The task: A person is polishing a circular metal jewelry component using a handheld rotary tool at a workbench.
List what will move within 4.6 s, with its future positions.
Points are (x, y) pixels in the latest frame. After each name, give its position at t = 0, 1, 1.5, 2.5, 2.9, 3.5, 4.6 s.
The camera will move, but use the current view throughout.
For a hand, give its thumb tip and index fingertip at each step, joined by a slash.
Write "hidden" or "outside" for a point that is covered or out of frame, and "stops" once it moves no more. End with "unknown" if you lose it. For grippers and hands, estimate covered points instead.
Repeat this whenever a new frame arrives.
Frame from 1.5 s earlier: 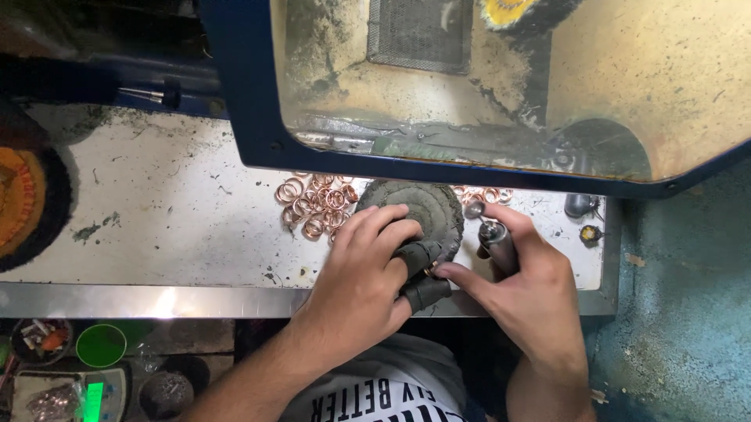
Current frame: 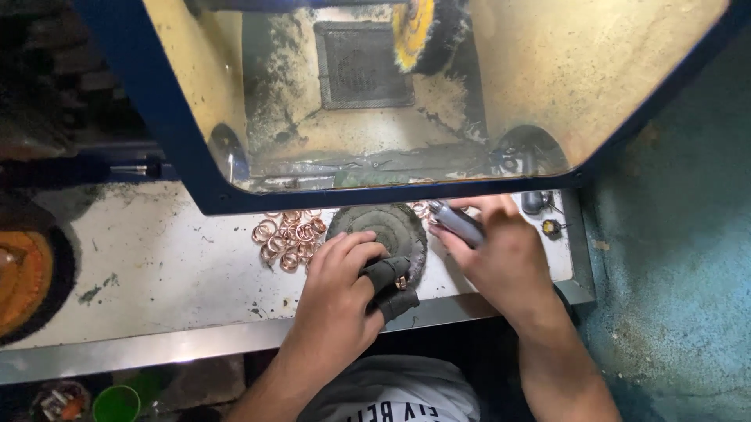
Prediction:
handheld rotary tool: (461, 225) (440, 278) stops
left hand: (398, 296)/(384, 276) (366, 303)/(372, 297) (369, 303)/(377, 294) stops
right hand: (436, 232)/(454, 209) (417, 288)/(427, 262) stops

